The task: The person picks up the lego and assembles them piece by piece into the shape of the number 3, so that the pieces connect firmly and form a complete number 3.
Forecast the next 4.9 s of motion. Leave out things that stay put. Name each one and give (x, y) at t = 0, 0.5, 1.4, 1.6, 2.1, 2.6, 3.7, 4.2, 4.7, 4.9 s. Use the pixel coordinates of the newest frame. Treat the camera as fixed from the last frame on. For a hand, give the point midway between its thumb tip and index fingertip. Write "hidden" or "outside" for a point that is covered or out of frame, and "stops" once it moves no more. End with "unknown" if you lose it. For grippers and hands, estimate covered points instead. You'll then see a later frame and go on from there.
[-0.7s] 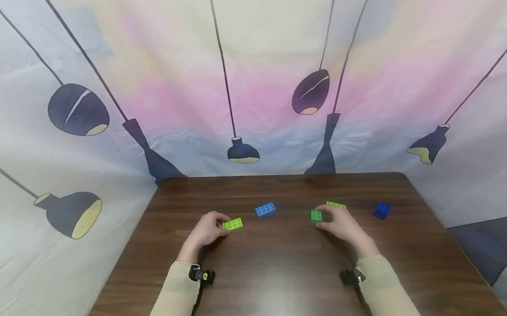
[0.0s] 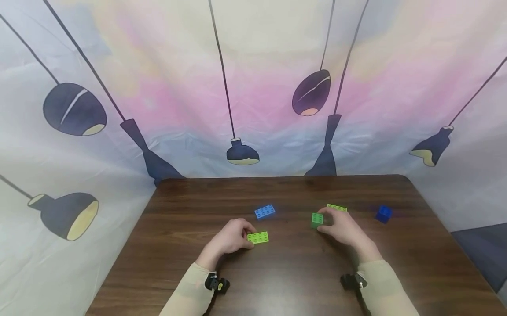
lime green flat lego plate: (258, 237) (275, 237) stops
green square lego brick: (317, 220) (310, 222) (294, 229) (292, 230) (290, 232) stops
left hand: (248, 242) (265, 241) (270, 240) stops
right hand: (313, 222) (305, 223) (287, 231) (286, 232) (283, 235) (283, 236) (282, 236) (282, 235) stops

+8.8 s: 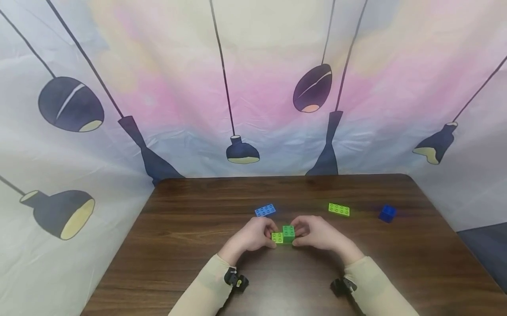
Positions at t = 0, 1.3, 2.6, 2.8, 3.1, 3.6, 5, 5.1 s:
left hand: (270, 241) (269, 226) (261, 211) stops

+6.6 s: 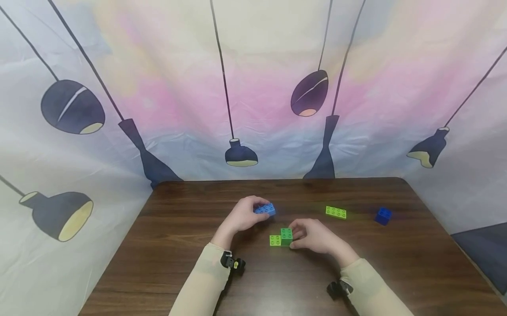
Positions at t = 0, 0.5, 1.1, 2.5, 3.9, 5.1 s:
light blue rectangular lego brick: (265, 210) (272, 213) (277, 224) (282, 231) stops
left hand: (263, 210) (271, 215) (276, 227) (280, 233) stops

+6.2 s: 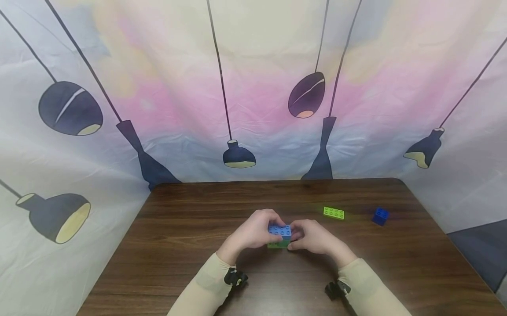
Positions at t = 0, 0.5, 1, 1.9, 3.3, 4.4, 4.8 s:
left hand: (277, 235) (277, 235) (277, 236) (277, 236) (266, 236) stops

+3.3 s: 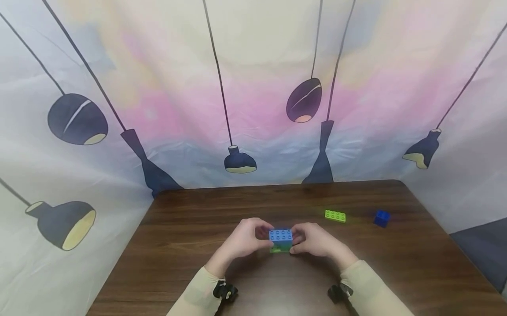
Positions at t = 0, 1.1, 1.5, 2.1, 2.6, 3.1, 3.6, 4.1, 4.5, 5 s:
right hand: (283, 246) (284, 245) (286, 245) (308, 232) (334, 224) (345, 217) (354, 212) (371, 210) (374, 214) (377, 219)

